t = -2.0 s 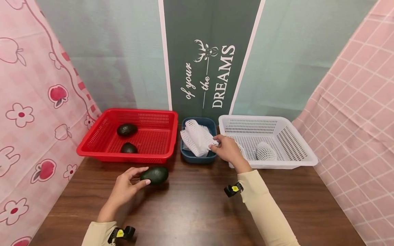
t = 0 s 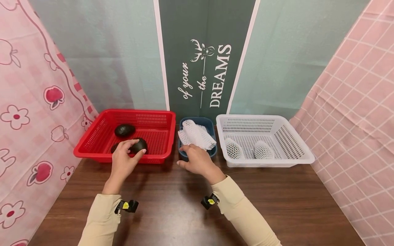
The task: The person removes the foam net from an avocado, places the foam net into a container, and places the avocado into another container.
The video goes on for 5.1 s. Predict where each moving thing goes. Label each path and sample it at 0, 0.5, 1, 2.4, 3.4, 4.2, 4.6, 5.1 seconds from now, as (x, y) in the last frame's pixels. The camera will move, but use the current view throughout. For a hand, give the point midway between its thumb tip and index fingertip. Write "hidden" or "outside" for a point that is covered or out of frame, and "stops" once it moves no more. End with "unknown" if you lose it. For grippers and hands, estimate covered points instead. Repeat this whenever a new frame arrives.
left hand: (143, 147) (153, 153) (168, 154) (197, 161) (205, 166) (209, 173) (209, 173) (207, 168)
right hand: (182, 158) (183, 158) (194, 155) (231, 145) (238, 147) (236, 147) (236, 148) (238, 145)

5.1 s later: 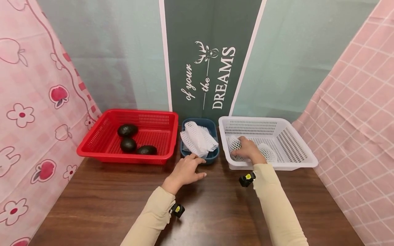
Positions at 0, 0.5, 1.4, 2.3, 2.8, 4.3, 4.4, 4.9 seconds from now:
dark green avocado: (236, 145) (237, 142) (229, 140) (213, 151) (208, 159) (195, 175) stops
white foam net: (235, 143) (235, 142) (228, 139) (212, 150) (206, 158) (194, 174) stops
left hand: (209, 170) (206, 167) (195, 169) (187, 173) (181, 177) (167, 180) (166, 181) (169, 179)
right hand: (241, 147) (241, 144) (235, 142) (217, 152) (212, 159) (200, 176) stops

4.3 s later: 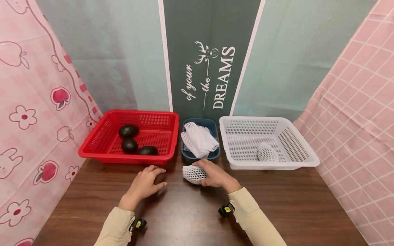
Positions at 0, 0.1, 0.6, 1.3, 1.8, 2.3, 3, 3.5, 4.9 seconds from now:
white foam net: (195, 174) (194, 174) (195, 175) (198, 178) (200, 178) (201, 178) stops
left hand: (168, 180) (167, 181) (170, 179) (182, 178) (186, 179) (189, 177) (194, 180) (194, 183) (192, 177)
right hand: (201, 176) (200, 176) (201, 174) (208, 176) (213, 176) (215, 178) (215, 179) (216, 179) (219, 177)

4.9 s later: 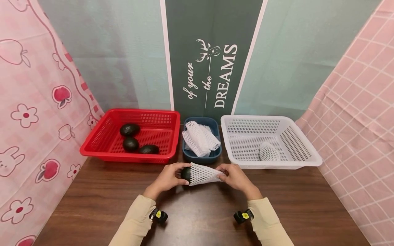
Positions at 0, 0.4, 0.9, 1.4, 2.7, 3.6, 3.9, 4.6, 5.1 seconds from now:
dark green avocado: (191, 174) (190, 175) (187, 176) (187, 176) (179, 174) (184, 173) stops
white foam net: (204, 174) (204, 175) (204, 177) (202, 178) (211, 175) (218, 161) (221, 148) (214, 132) (208, 134)
left hand: (193, 176) (192, 177) (191, 178) (193, 179) (184, 177) (189, 176) stops
right hand: (221, 176) (220, 177) (218, 178) (212, 178) (222, 175) (229, 161) (231, 147) (225, 130) (217, 131)

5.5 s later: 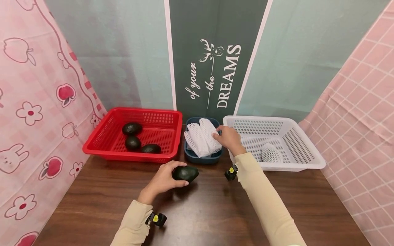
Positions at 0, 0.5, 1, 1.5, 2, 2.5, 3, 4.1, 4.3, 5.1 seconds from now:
dark green avocado: (185, 174) (180, 172) (173, 168) (167, 161) (161, 154) (158, 146) (162, 149) stops
left hand: (191, 176) (186, 175) (179, 170) (173, 163) (166, 155) (162, 147) (162, 140) (176, 153) (180, 153) (198, 161)
right hand: (220, 133) (222, 131) (212, 136) (202, 143) (193, 150) (185, 153) (183, 154) (199, 153) (201, 154) (217, 155)

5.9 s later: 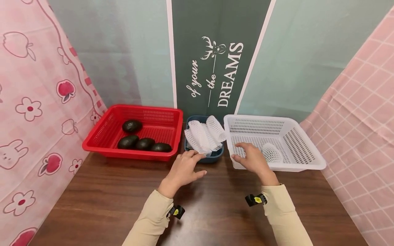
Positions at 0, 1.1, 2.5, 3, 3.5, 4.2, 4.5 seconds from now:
avocado in white foam net: (272, 154) (272, 154) (271, 152) (269, 153) (268, 152) (270, 145) (269, 144)
left hand: (209, 166) (221, 168) (237, 176) (236, 182) (234, 180) (232, 170) (232, 170)
right hand: (239, 151) (268, 147) (274, 152) (271, 154) (271, 153) (274, 144) (272, 145)

